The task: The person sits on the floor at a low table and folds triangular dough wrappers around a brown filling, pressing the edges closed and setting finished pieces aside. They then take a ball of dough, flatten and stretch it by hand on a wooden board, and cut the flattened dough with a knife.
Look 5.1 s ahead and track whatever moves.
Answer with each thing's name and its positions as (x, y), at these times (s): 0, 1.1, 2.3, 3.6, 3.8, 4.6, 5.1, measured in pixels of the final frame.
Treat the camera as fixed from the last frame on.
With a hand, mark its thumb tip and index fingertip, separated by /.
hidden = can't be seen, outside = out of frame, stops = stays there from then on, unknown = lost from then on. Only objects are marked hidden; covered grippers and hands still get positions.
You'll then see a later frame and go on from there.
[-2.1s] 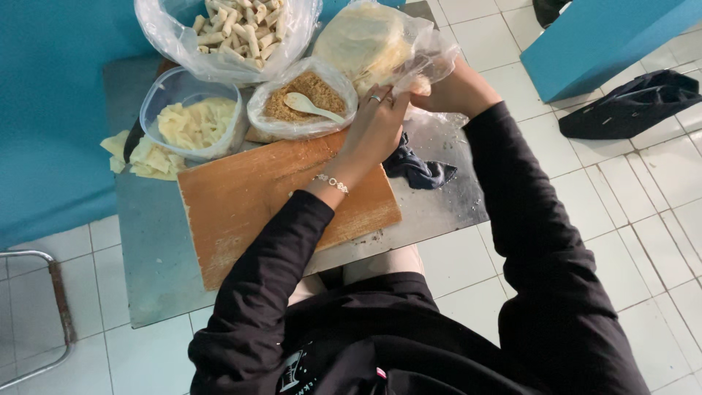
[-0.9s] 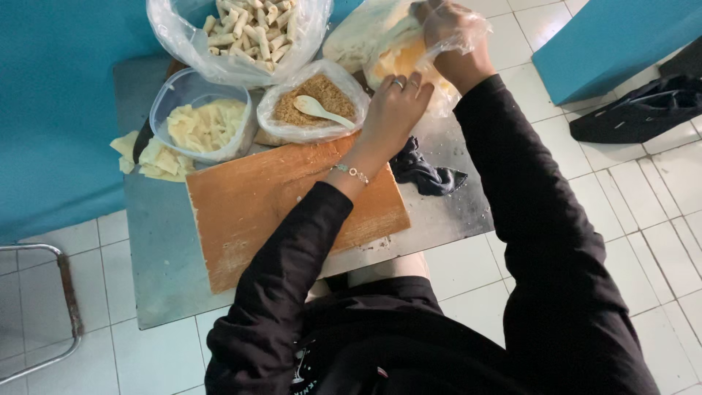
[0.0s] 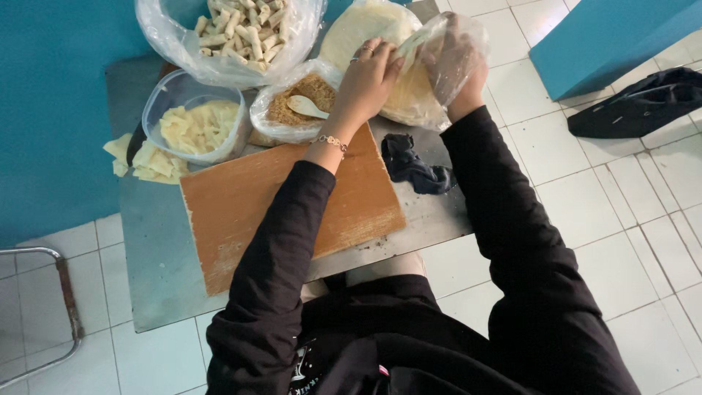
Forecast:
clear plastic bag of wrappers: (406, 68) (398, 70) (389, 63) (389, 70) stops
thick stack of round dough wrappers: (422, 79) (504, 86) (538, 73) (319, 193) (314, 179) (293, 187) (296, 204)
left hand: (400, 60)/(394, 48) (390, 79)/(407, 62) (431, 123)/(442, 109) (281, 199)/(271, 192) (261, 199)/(269, 173) (307, 239)/(280, 183) (315, 231)/(270, 200)
right hand: (422, 52)/(457, 8) (536, 96)/(546, 59) (585, 83)/(617, 36) (333, 241)/(306, 211) (335, 212)/(325, 188) (315, 219)/(308, 182) (322, 235)/(310, 207)

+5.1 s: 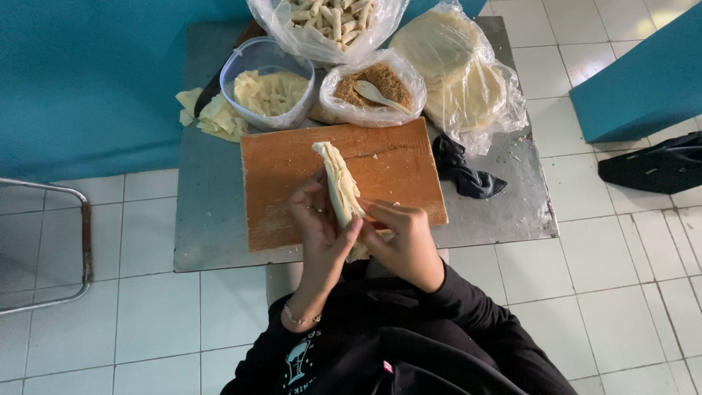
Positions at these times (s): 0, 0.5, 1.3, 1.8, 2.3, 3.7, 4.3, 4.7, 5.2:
thick stack of round dough wrappers: (341, 189) (325, 205) (284, 204) (264, 185) (328, 187) (310, 187) (305, 189) (299, 194) (303, 205)
thin pile of round dough wrappers: hidden (359, 209) (381, 163) (368, 165) stops
left hand: (356, 218)/(318, 180) (314, 222)/(284, 178) (252, 209)/(232, 177) (260, 206)/(227, 179) (326, 206)/(329, 190) (315, 220)/(314, 207) (311, 206)/(310, 200) (296, 209)/(286, 188) (293, 224)/(285, 204)
right hand: (361, 223)/(354, 194) (381, 195)/(375, 200) (387, 218)/(384, 187) (401, 174)/(390, 164) (423, 165)/(407, 155) (326, 200)/(327, 163) (339, 205)/(325, 184) (336, 211)/(326, 199) (363, 173)/(354, 164)

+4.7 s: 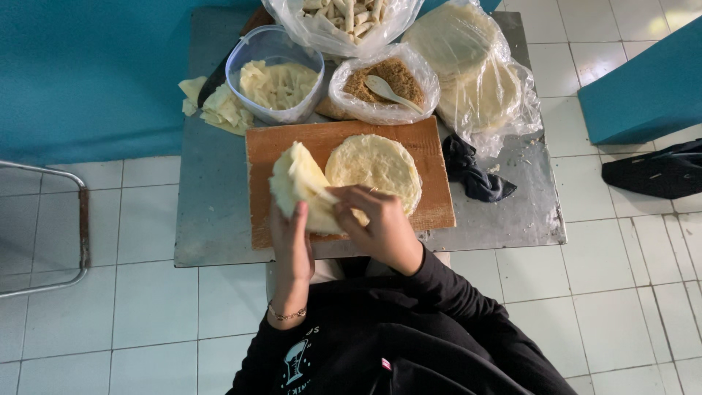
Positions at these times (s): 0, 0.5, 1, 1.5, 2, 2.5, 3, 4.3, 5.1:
thick stack of round dough wrappers: (304, 189) (306, 199) (291, 206) (275, 203) (308, 199) (290, 200) (295, 198) (291, 201) (289, 200)
round dough wrapper: hidden (333, 177) (352, 158) (449, 142) (367, 165) (367, 165) hidden hidden hidden
round dough wrapper: hidden hidden hidden hidden hidden (314, 196) (414, 163) (365, 167) (401, 104)
left hand: (300, 204)/(290, 182) (296, 219)/(288, 198) (248, 220)/(250, 193) (227, 212)/(245, 189) (291, 220)/(295, 195) (275, 206)/(272, 194) (250, 207)/(259, 192) (258, 211)/(263, 197) (256, 213)/(261, 198)
right hand: (341, 208)/(331, 196) (369, 169)/(360, 159) (374, 152)/(375, 145) (432, 161)/(434, 145) (315, 210)/(324, 179) (326, 195)/(322, 182) (481, 157)/(475, 128) (380, 214)/(362, 182) (429, 101)/(425, 93)

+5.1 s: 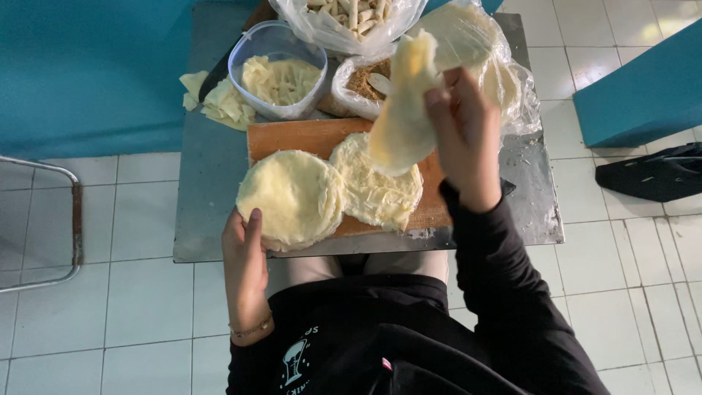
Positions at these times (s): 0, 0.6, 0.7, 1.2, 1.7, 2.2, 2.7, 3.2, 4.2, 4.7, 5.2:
thick stack of round dough wrappers: (290, 199) (285, 194) (283, 185) (360, 176) (488, 39) (470, 56) stops
thin pile of round dough wrappers: (376, 187) (376, 187) (376, 187) (376, 187) (376, 187) (373, 173) (344, 176) stops
round dough wrapper: (404, 104) (371, 176) (371, 176) hidden hidden hidden hidden hidden hidden hidden hidden
dark-bladed knife: (216, 75) (216, 75) (216, 75) (216, 75) (216, 75) (216, 75) (216, 75) (234, 36) (357, 135) (341, 156) (335, 160)
left hand: (256, 211)/(261, 196) (272, 202)/(264, 192) (268, 198)/(263, 184) (338, 179)/(317, 138) (349, 172)/(315, 153) (355, 168)/(343, 159) (207, 68)/(208, 62) (230, 49)/(216, 43) (312, 144)/(283, 122) (313, 148)/(295, 124) (313, 150)/(298, 138)
right hand: (432, 101)/(428, 93) (366, 194)/(359, 167) (371, 188)/(365, 165) (393, 184)/(381, 152) (511, 52)/(543, 29) (384, 168)/(389, 120) (384, 158)/(389, 120) (394, 164)/(394, 135) (377, 154)/(380, 142) (362, 183)/(348, 139) (368, 188)/(342, 147)

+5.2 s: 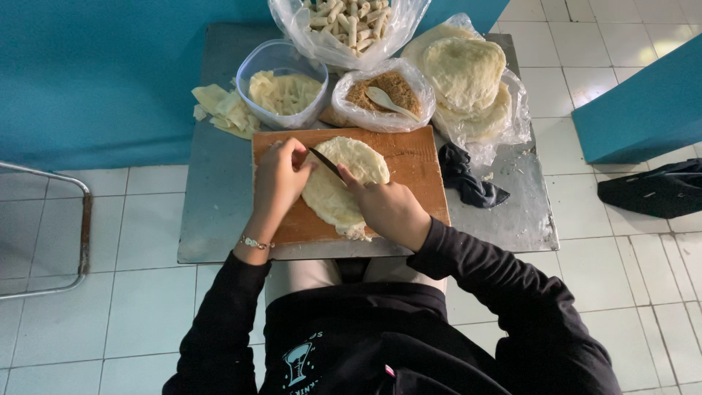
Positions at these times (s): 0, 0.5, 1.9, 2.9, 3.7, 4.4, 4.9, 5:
dark-bladed knife: (335, 169) (330, 167) (328, 166) (340, 164) (324, 164) (320, 160) (330, 167) (331, 167)
left hand: (316, 164)/(302, 152) (317, 179)/(307, 166) (318, 169)/(307, 156) (322, 152)/(307, 141) (312, 151)/(301, 151) (310, 152)/(301, 151) (316, 153)/(307, 152) (316, 155)/(307, 153)
right hand: (369, 200)/(344, 160) (364, 194)/(338, 158) (366, 191)/(336, 152) (367, 180)/(349, 137) (359, 192)/(334, 151) (356, 183)/(327, 144) (374, 195)/(344, 155) (376, 195)/(343, 156)

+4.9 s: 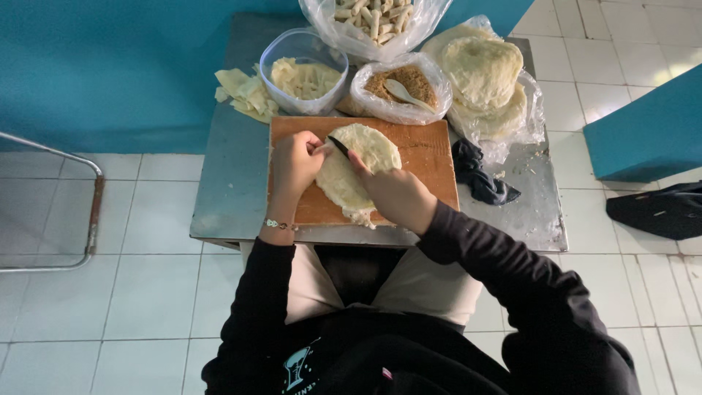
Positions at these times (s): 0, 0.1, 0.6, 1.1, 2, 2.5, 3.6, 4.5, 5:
thin pile of round dough wrappers: (358, 170) (358, 171) (353, 169) (353, 170) (344, 182) (346, 182) (350, 167) (355, 166) (351, 156)
dark-bladed knife: (347, 154) (348, 154) (341, 151) (381, 146) (378, 174) (364, 171) (351, 149) stops
left hand: (329, 147)/(320, 146) (329, 149)/(320, 147) (323, 149)/(314, 147) (331, 134)/(315, 144) (342, 137)/(341, 133) (339, 138)/(345, 133) (350, 122)/(338, 120) (356, 123)/(346, 118) (350, 116)/(342, 111)
right hand: (384, 191)/(357, 150) (386, 191)/(357, 150) (376, 185)/(348, 144) (403, 177)/(396, 130) (397, 209)/(389, 160) (387, 211)/(378, 160) (371, 188)/(361, 145) (362, 208)/(364, 153) (372, 195)/(364, 150)

